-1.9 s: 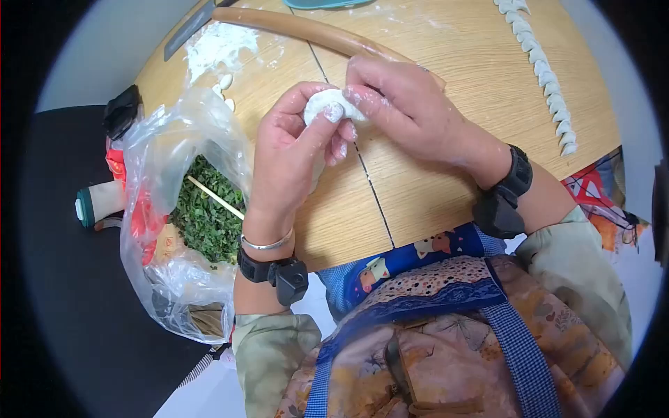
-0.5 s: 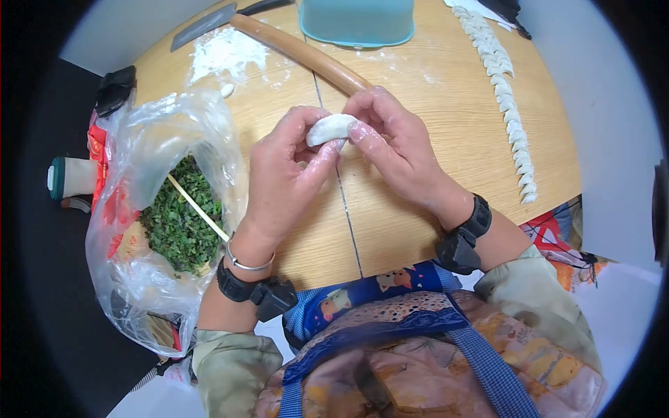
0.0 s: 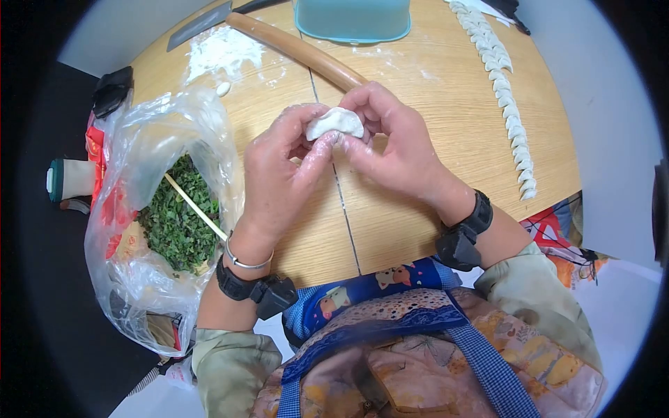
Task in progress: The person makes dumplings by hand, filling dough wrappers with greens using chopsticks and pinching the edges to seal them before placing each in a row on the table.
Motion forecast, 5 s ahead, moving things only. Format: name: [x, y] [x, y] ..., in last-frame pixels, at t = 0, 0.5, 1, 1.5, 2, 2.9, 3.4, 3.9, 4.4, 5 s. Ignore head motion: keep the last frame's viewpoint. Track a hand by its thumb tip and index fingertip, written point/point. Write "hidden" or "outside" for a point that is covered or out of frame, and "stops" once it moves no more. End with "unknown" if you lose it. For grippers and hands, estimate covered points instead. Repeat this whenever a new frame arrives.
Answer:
white dumpling: [336, 122] [340, 121] [341, 123] [339, 123] [338, 129] [495, 89] [517, 72] stops
left hand: [329, 140]/[324, 114] [327, 136]/[325, 113] [321, 133]/[326, 114] [320, 133]/[323, 116] [326, 136]/[325, 119] [324, 137]/[322, 118] [332, 142]/[332, 123] stops
right hand: [344, 133]/[342, 113] [343, 135]/[343, 111] [342, 142]/[343, 110] [349, 136]/[342, 109] [344, 142]/[341, 115] [499, 102]/[498, 82] [513, 75]/[515, 72] stops

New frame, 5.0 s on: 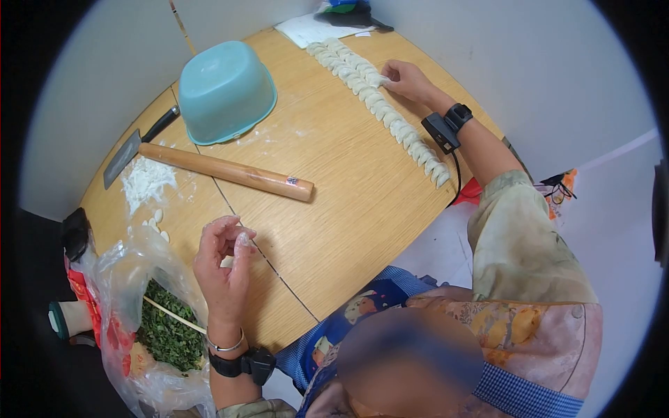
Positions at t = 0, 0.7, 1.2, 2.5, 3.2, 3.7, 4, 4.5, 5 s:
white dumpling: [378, 79] [379, 81] hidden [372, 95] stops
round dough wrapper: hidden hidden hidden [213, 268] [202, 254] [202, 278] [213, 277] [203, 290] [211, 288]
left hand: [241, 235]/[236, 220] [242, 236]/[238, 221] [248, 232]/[246, 223] [263, 312]/[263, 310] [262, 311]/[260, 307] [205, 291]/[207, 276] [206, 290]/[206, 276] [187, 303]/[189, 286] [204, 300]/[198, 284]
right hand: [379, 82]/[383, 78] [384, 82]/[385, 76] [376, 109]/[377, 107] [230, 266]/[230, 258] [207, 249]/[208, 244] [217, 278]/[200, 274] [220, 252]/[205, 251] [221, 280]/[204, 281] [209, 281]/[207, 277]

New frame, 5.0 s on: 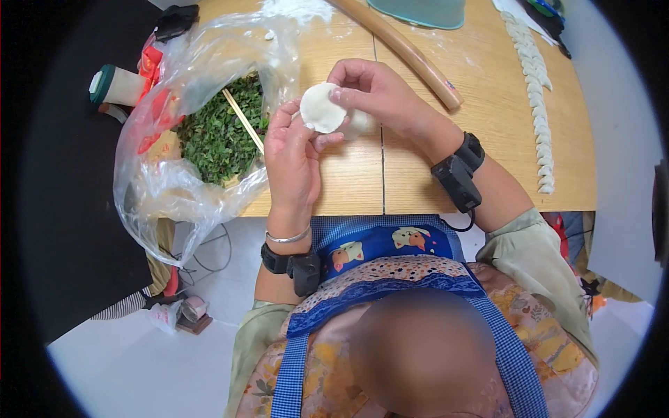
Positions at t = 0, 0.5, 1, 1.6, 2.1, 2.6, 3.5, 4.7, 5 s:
round dough wrapper: [323, 108] [206, 155] [181, 183] [183, 177] [200, 172] [204, 167] [218, 141] [201, 118] [194, 128]
pair of wooden chopsticks: [250, 132] [250, 132] [245, 132] [258, 83] [289, 80] [289, 78] [274, 80] [251, 130] [251, 130]
left hand: [307, 112]/[310, 96] [212, 159]/[209, 133] [184, 197]/[177, 166] [181, 189]/[178, 161] [203, 182]/[198, 154] [202, 175]/[202, 149] [206, 147]/[217, 127] [196, 123]/[199, 101] [188, 133]/[190, 112]
right hand: [328, 100]/[325, 98] [303, 144]/[299, 137] [274, 184]/[268, 179] [227, 94]/[229, 88] [270, 61]/[268, 73] [277, 54]/[272, 69] [266, 54]/[255, 71] [238, 110]/[220, 95] [212, 118]/[192, 108]

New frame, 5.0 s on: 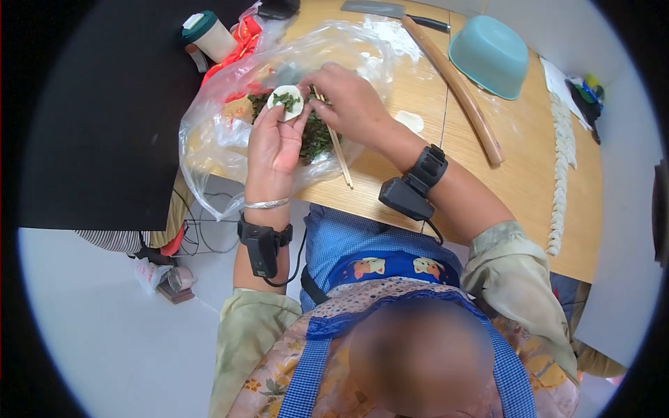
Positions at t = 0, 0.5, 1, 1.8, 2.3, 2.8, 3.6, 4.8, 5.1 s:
round dough wrapper: [285, 102] [428, 103] [445, 116] [455, 124] [455, 122] [454, 119] [461, 128] stops
left hand: [280, 104]/[287, 88] [422, 100]/[438, 94] [440, 111]/[453, 110] [449, 121]/[460, 120] [446, 114]/[460, 115] [442, 103]/[458, 111] [463, 128]/[469, 128] [460, 117]/[466, 116] [460, 118]/[465, 116]
right hand: [315, 99]/[303, 83] [455, 134]/[461, 111] [466, 130]/[467, 121] [477, 126]/[476, 123] [473, 133]/[476, 122] [463, 137]/[470, 133] [475, 133]/[480, 128] [470, 137]/[475, 135] [466, 141]/[477, 143]

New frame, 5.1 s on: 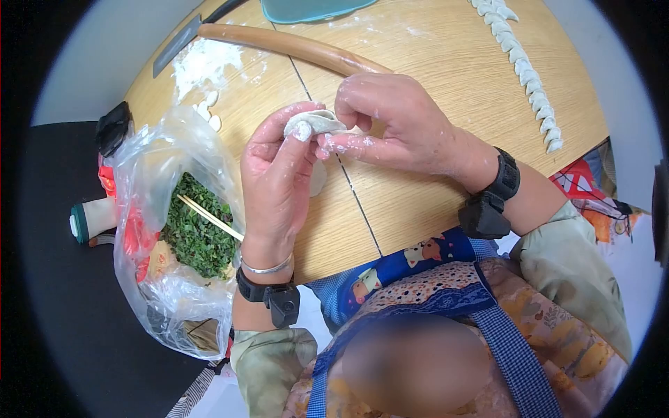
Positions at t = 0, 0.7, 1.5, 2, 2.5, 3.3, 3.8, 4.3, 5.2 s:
round dough wrapper: [315, 124] [318, 130] [321, 133] [331, 135] [328, 127] [334, 133] [346, 134] [342, 137] [353, 157]
left hand: [301, 122]/[312, 102] [316, 129]/[324, 108] [330, 138]/[326, 118] [330, 143]/[328, 117] [329, 137]/[328, 110] [346, 151]/[342, 125] [350, 155]/[345, 126] [349, 152]/[344, 123] [360, 161]/[359, 135]
right hand: [335, 146]/[356, 125] [339, 150]/[366, 130] [340, 144]/[354, 133] [341, 153]/[356, 131] [341, 138]/[339, 125] [345, 145]/[361, 136] [347, 156]/[379, 134] [343, 148]/[361, 136] [348, 142]/[386, 132]

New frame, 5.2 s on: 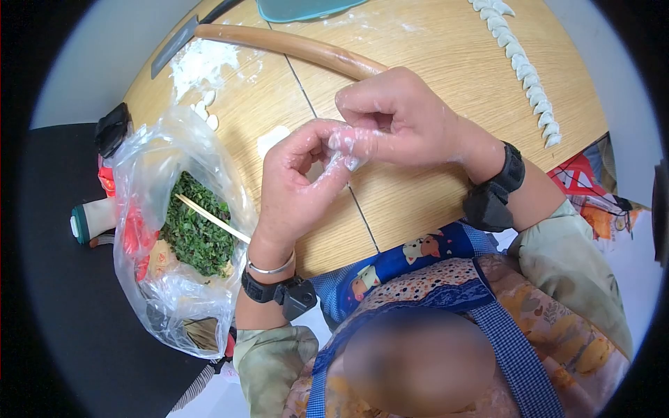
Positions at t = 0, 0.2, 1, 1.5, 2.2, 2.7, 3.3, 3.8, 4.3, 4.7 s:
round dough wrapper: [347, 153] [355, 152] [354, 151] [346, 145] [337, 142] [332, 135] [324, 130] [318, 128] [311, 122] [313, 114]
left hand: [355, 157]/[353, 131] [356, 158]/[355, 133] [353, 156]/[356, 134] [341, 144]/[343, 129] [327, 131]/[333, 120] [327, 132]/[330, 117] [330, 136]/[326, 120] [316, 128]/[324, 118] [302, 120]/[318, 112] [320, 132]/[307, 105]
right hand: [341, 137]/[380, 127] [337, 131]/[368, 129] [334, 127]/[355, 134] [332, 120]/[351, 127] [331, 120]/[345, 121] [330, 119]/[344, 120] [332, 117]/[343, 119] [332, 116]/[343, 118] [333, 115]/[346, 122] [332, 106]/[343, 115]

